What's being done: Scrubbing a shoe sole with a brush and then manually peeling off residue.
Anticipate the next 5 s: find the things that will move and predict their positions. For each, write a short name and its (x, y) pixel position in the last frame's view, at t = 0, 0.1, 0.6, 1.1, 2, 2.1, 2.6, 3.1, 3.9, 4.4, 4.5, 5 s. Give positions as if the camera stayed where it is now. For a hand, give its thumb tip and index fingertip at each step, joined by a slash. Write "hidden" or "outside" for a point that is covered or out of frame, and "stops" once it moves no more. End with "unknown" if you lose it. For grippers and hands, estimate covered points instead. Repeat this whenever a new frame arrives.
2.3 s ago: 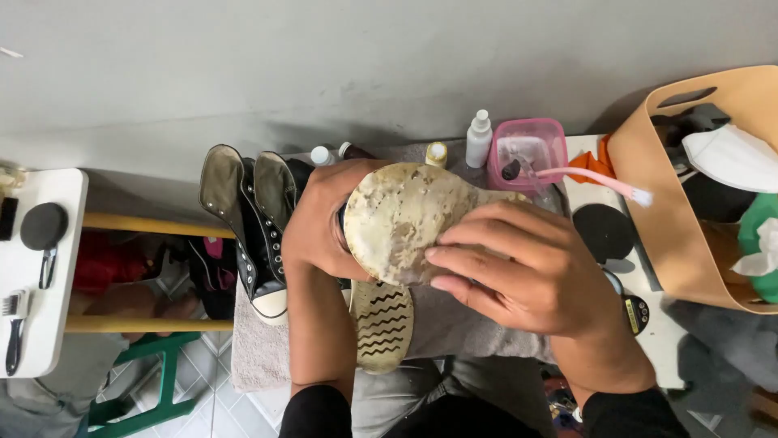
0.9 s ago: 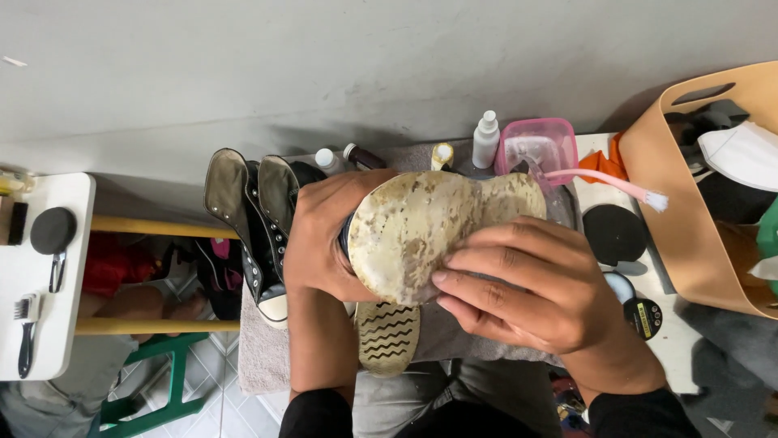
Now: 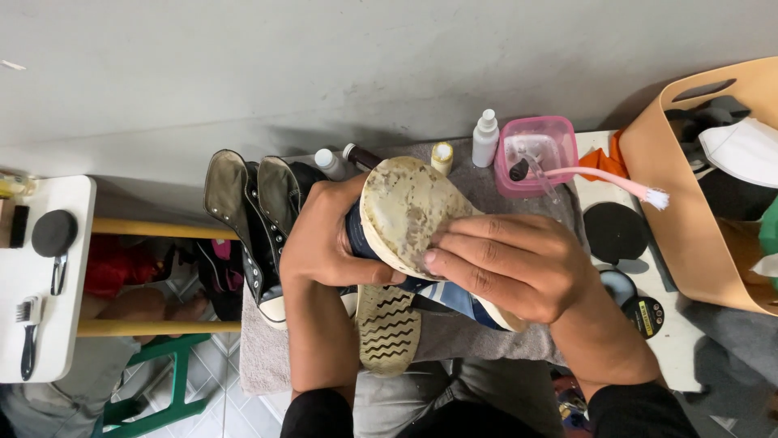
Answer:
left hand: (403, 271)/(402, 194) (401, 272)/(402, 192) (399, 273)/(398, 182) (402, 270)/(392, 176) (403, 278)/(393, 182) (405, 279)/(392, 180) (405, 271)/(386, 178) (403, 278)/(392, 180) (403, 279)/(390, 184) (401, 291)/(396, 194) stops
right hand: (443, 266)/(431, 254) (441, 262)/(431, 254) (443, 275)/(449, 265) (452, 271)/(449, 262) (439, 283)/(453, 268) (440, 281)/(453, 269) (442, 272)/(452, 268) (439, 277)/(450, 270) (439, 278)/(453, 270) (432, 291)/(438, 274) (433, 290)/(438, 276) (435, 278)/(441, 269)

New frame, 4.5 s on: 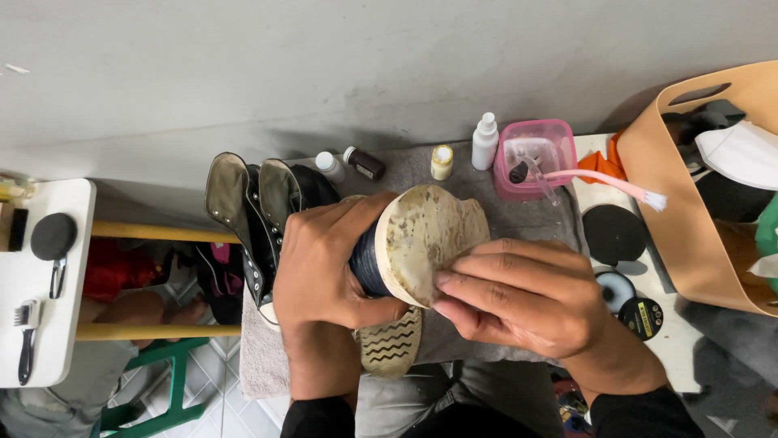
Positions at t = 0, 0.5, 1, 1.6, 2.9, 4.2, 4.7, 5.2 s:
right hand: (436, 294)/(440, 280) (438, 282)/(444, 273) (438, 287)/(444, 277) (440, 276)/(447, 271) (441, 279)/(443, 271) (439, 291)/(447, 278) (444, 283)/(451, 278) (444, 281)/(446, 274)

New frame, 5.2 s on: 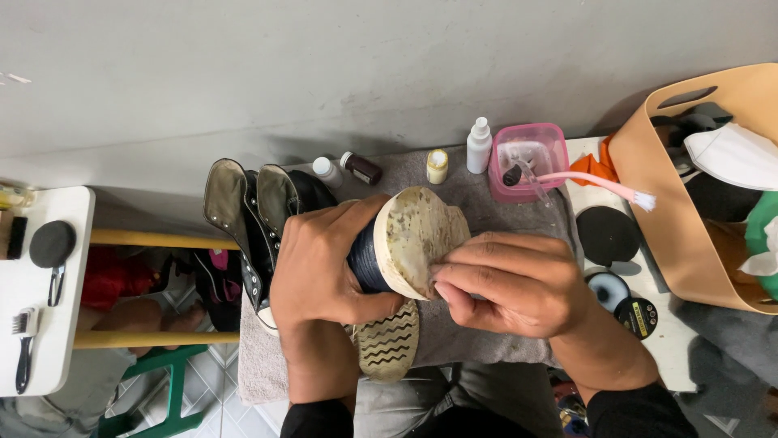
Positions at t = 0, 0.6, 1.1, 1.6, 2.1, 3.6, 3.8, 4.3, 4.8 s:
left hand: (399, 294)/(393, 201) (400, 291)/(393, 196) (399, 295)/(395, 197) (396, 289)/(392, 195) (398, 290)/(393, 197) (406, 291)/(395, 197) (401, 291)/(390, 196) (400, 287)/(393, 193) (408, 276)/(389, 189)
right hand: (437, 277)/(439, 271) (433, 272)/(443, 268) (432, 275)/(443, 268) (431, 273)/(442, 267) (430, 277)/(442, 266) (420, 302)/(436, 281) (416, 296)/(435, 285) (417, 287)/(443, 285) (426, 282)/(459, 279)

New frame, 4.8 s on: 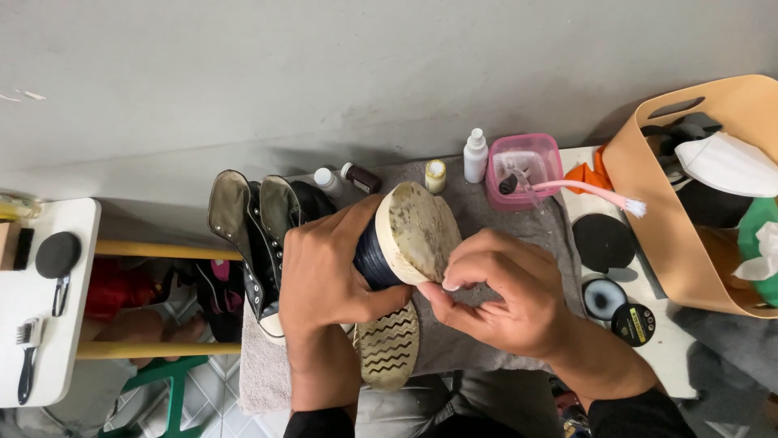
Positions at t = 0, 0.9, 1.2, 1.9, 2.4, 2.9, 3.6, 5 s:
navy sneaker with worn cream sole: (407, 236) (405, 235) (405, 235) (410, 230) (410, 234) (409, 231) (413, 261) (425, 259)
left hand: (405, 282)/(386, 198) (414, 277)/(379, 195) (412, 280)/(379, 194) (415, 275)/(388, 195) (417, 279)/(394, 196) (410, 274)/(392, 192) (412, 305)/(425, 225) (426, 292)/(438, 214)
right hand: (422, 287)/(454, 283) (430, 279)/(459, 270) (430, 284)/(459, 273) (439, 275)/(466, 260) (445, 279)/(476, 269) (441, 277)/(476, 256) (447, 269)/(441, 237) (454, 258)/(452, 228)

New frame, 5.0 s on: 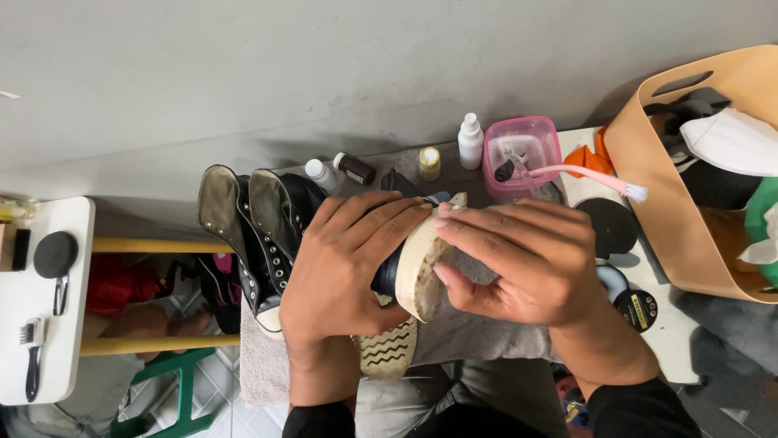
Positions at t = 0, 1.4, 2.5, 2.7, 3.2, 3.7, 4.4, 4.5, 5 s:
left hand: (417, 289)/(428, 209) (414, 288)/(420, 202) (414, 289)/(420, 204) (419, 293)/(428, 208) (407, 287)/(411, 197) (425, 294)/(425, 209) (415, 294)/(422, 208) (423, 296)/(425, 209) (413, 292)/(419, 205)
right hand: (441, 257)/(439, 225) (444, 249)/(419, 253) (445, 247)/(424, 259) (457, 248)/(432, 263) (445, 231)/(411, 240) (466, 232)/(436, 263) (444, 249)/(431, 255) (454, 247)/(436, 258) (445, 245)/(428, 254)

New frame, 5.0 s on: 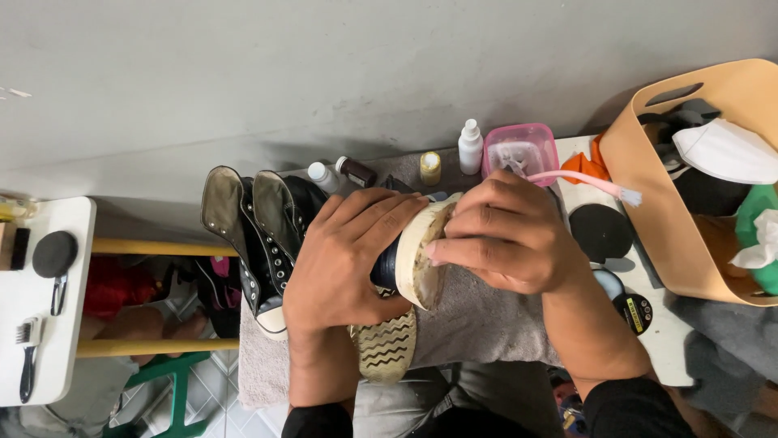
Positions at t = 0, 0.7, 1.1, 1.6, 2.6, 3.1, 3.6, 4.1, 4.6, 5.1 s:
left hand: (414, 287)/(422, 202) (415, 284)/(420, 198) (420, 291)/(424, 203) (413, 285)/(420, 198) (414, 285)/(419, 199) (407, 286)/(413, 196) (407, 286)/(412, 198) (406, 284)/(408, 190) stops
right hand: (447, 237)/(431, 247) (449, 237)/(431, 243) (460, 236)/(433, 250) (459, 242)/(425, 245) (448, 230)/(429, 248) (435, 249)/(428, 236) (430, 246)/(426, 244) (428, 241)/(419, 234) (430, 242)/(425, 237) (430, 226)/(422, 237)

